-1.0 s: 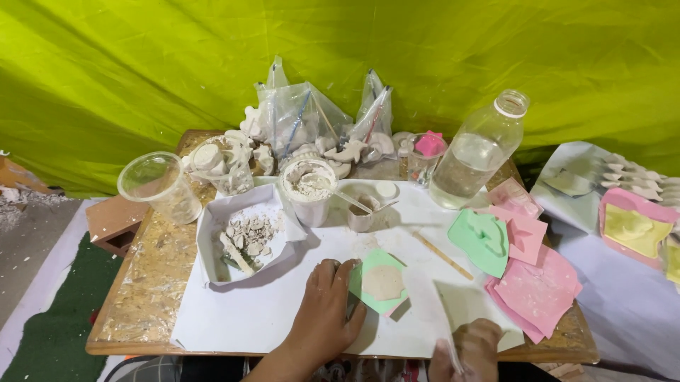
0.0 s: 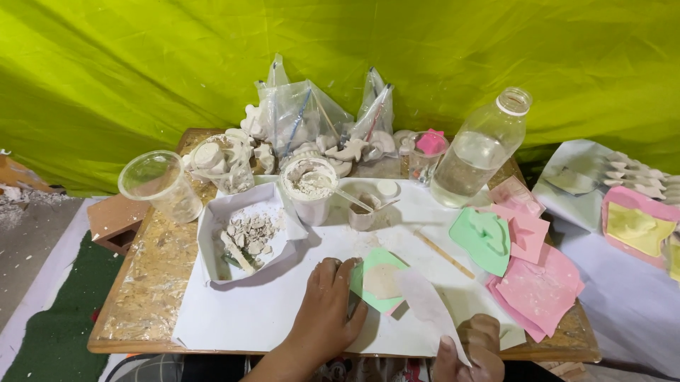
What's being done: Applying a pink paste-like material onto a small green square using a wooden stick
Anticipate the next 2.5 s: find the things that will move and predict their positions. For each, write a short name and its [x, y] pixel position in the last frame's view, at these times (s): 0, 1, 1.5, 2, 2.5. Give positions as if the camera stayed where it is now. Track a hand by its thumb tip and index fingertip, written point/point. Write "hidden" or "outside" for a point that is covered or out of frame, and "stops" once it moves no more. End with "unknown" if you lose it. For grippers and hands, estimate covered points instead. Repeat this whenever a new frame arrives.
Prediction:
thin white paper sheet: [429, 308] [415, 326] [409, 332] [416, 327] [434, 314]
right hand: [441, 340]/[443, 361] [431, 346]/[438, 349] [426, 351]/[431, 367] [438, 346]/[442, 359] [443, 344]/[442, 349]

